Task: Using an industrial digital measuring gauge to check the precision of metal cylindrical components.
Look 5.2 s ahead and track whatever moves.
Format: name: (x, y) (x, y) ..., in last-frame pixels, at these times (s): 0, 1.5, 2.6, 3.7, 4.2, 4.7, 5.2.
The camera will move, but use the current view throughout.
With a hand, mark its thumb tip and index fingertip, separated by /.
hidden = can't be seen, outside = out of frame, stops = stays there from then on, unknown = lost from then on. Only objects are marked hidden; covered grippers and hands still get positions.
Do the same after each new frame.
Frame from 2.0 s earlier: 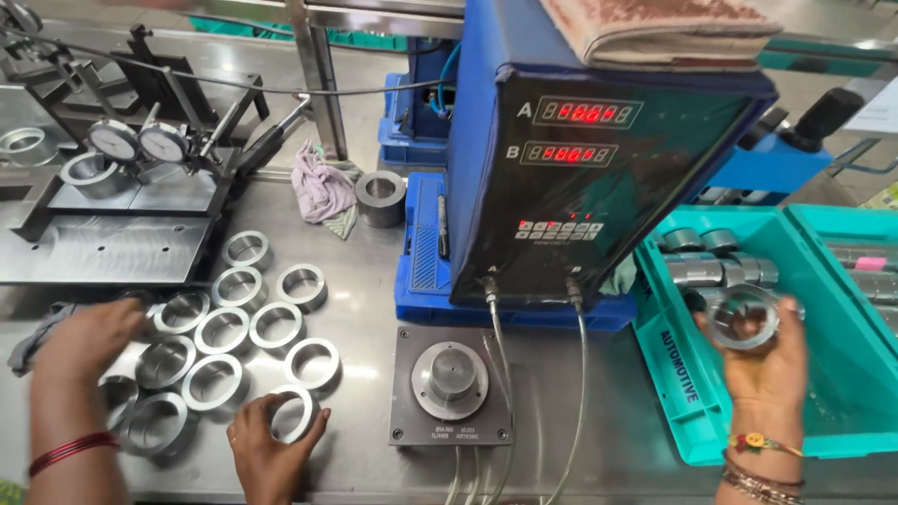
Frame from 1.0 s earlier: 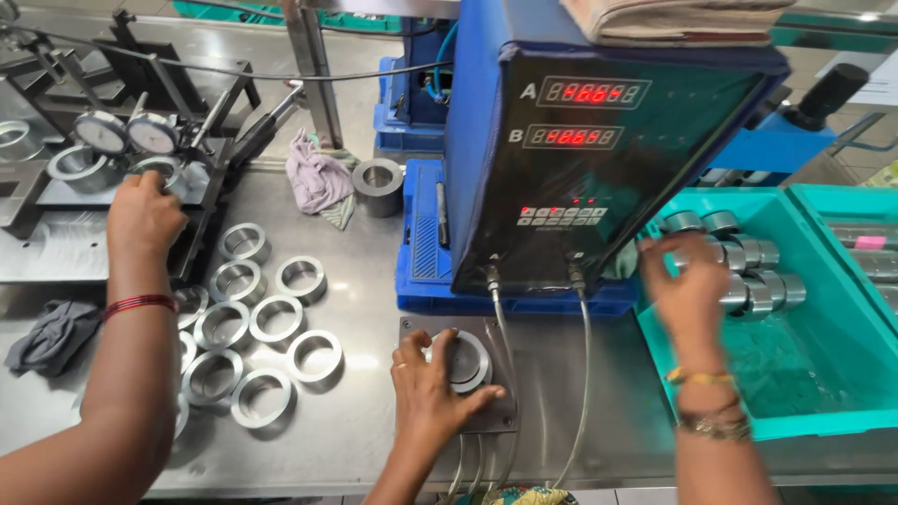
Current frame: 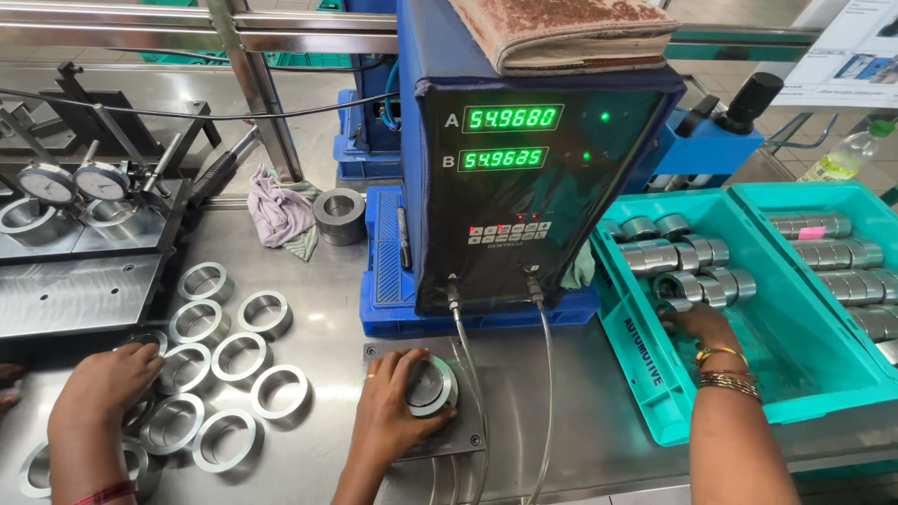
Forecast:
steel ring: (425, 384) (291, 420) stops
steel ring: (678, 293) (382, 400) (429, 390) (366, 335) (317, 337) (299, 326) (299, 326)
steel ring: (710, 290) (710, 290) (684, 300) (692, 326) (698, 321) (639, 335) (415, 410)
left hand: (447, 421)/(426, 350) (326, 418)/(282, 392) (463, 442)/(429, 354) (405, 368)/(376, 350) (350, 353)/(314, 348) (381, 348)/(379, 345) (342, 371)/(371, 359)
right hand: (658, 314)/(680, 322) (386, 425)/(406, 401) (667, 297)/(684, 287) (678, 318)/(705, 324) (681, 317)/(706, 322) (665, 325)/(643, 307) (399, 419)/(416, 395)

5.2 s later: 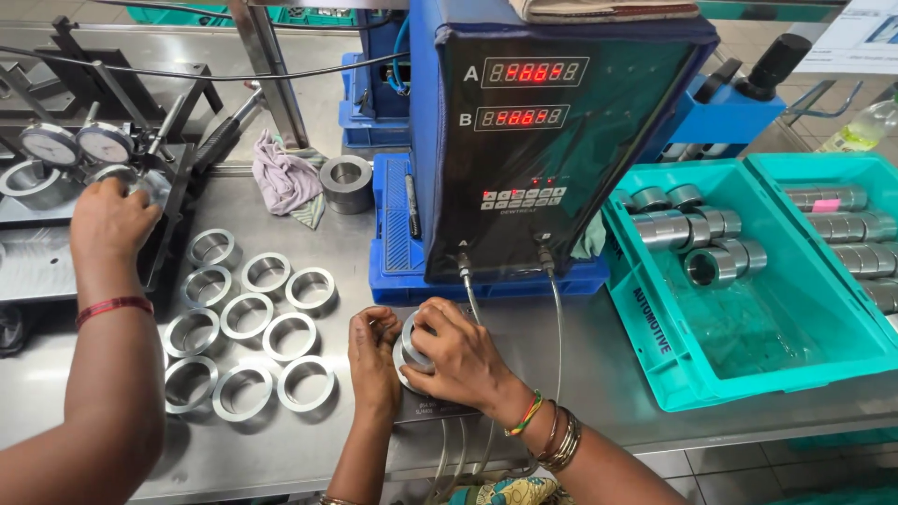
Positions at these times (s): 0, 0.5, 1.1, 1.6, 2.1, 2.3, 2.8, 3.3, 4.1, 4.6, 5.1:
steel ring: (306, 384) (306, 384) (306, 384) (306, 384) (306, 384) (306, 384) (306, 384) (306, 384) (280, 378) (250, 381) (138, 404)
steel ring: (422, 346) (418, 349) (435, 344) (442, 337) (437, 333) (437, 334) (374, 316) (256, 434) (237, 436) (204, 433) hidden
steel ring: (707, 267) (707, 267) (707, 267) (710, 265) (713, 262) (712, 259) (696, 272) (704, 307) (705, 322) (710, 327) (703, 322)
steel ring: (290, 337) (290, 337) (290, 337) (290, 337) (290, 337) (290, 337) (290, 337) (290, 337) (269, 329) (244, 330) (148, 347)
steel ring: (247, 316) (247, 316) (247, 316) (247, 316) (247, 316) (247, 316) (247, 316) (247, 316) (247, 316) (194, 309) (100, 313)
steel ring: (192, 332) (192, 332) (192, 332) (192, 332) (192, 332) (192, 332) (192, 332) (192, 332) (192, 332) (136, 319) (39, 314)
steel ring: (188, 383) (188, 383) (188, 383) (188, 383) (188, 383) (188, 383) (188, 383) (188, 383) (153, 366) (135, 374) hidden
left hand: (352, 322)/(380, 314) (352, 322)/(383, 313) (453, 348)/(414, 307) (464, 372)/(442, 306) (460, 371)/(434, 297) (456, 369)/(435, 295) (407, 346)/(373, 293) (293, 432)/(246, 420) (266, 381)/(252, 331) (241, 378)/(227, 338) (154, 336)/(113, 320)
right hand: (405, 367)/(423, 345) (404, 373)/(414, 348) (564, 253)/(574, 252) (679, 263)/(694, 255) (689, 278)/(720, 263) (686, 280)/(723, 264) (676, 287)/(708, 270) (683, 303)/(718, 289) (688, 313)/(720, 305) (695, 318)/(728, 313) (688, 313)/(723, 305)

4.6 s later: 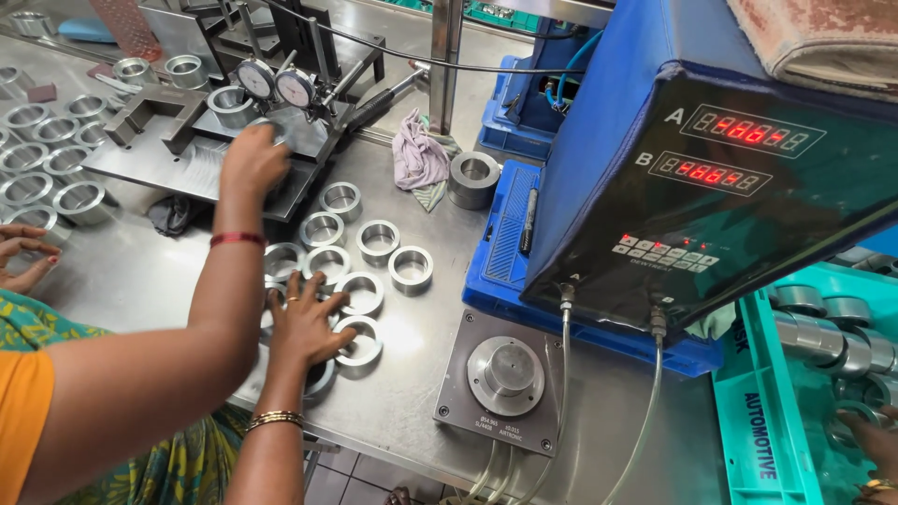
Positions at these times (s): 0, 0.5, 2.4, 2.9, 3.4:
steel ring: (356, 341) (265, 335) hidden hidden hidden
steel ring: (411, 268) (411, 268) (311, 292) (294, 294) (294, 294)
steel ring: (852, 425) (843, 416) hidden (515, 375) (507, 386)
steel ring: (359, 295) (280, 288) hidden hidden hidden
steel ring: (327, 265) (259, 251) (151, 246) stops
steel ring: (283, 262) (215, 241) (208, 222) hidden hidden
steel ring: (377, 240) (377, 240) (336, 252) (317, 253) (317, 253)
steel ring: (321, 230) (321, 230) (299, 227) (278, 233) (278, 233)
left hand: (353, 337)/(347, 297) (289, 280)/(262, 258) (313, 273)/(330, 248) (541, 415)/(523, 348) (537, 345)/(527, 343)

